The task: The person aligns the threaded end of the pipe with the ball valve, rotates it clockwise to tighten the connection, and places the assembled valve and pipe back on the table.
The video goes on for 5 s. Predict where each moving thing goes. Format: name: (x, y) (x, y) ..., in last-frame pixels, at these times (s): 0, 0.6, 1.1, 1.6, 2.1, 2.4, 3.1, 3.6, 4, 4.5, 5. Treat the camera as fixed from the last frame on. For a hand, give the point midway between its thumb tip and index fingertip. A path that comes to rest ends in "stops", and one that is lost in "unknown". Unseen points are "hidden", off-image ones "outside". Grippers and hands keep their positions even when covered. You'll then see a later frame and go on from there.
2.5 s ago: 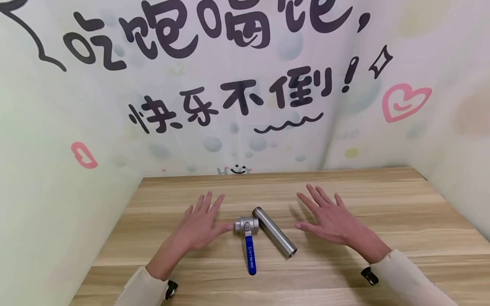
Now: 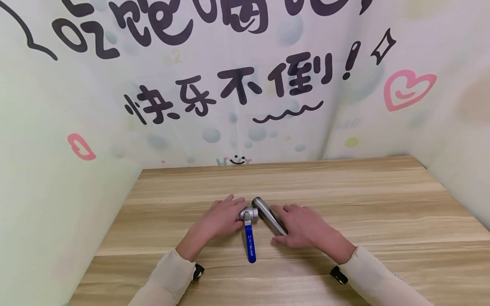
steel ball valve with blue handle: (248, 215) (248, 216) (245, 214) (239, 203) (233, 188) (230, 181) (233, 184) stops
threaded steel pipe: (273, 220) (274, 219) (277, 214) (280, 203) (279, 183) (278, 175) (276, 180) stops
left hand: (246, 212) (246, 213) (243, 214) (235, 200) (230, 187) (230, 180) stops
right hand: (270, 223) (274, 222) (283, 223) (285, 206) (288, 180) (288, 171) (288, 175) stops

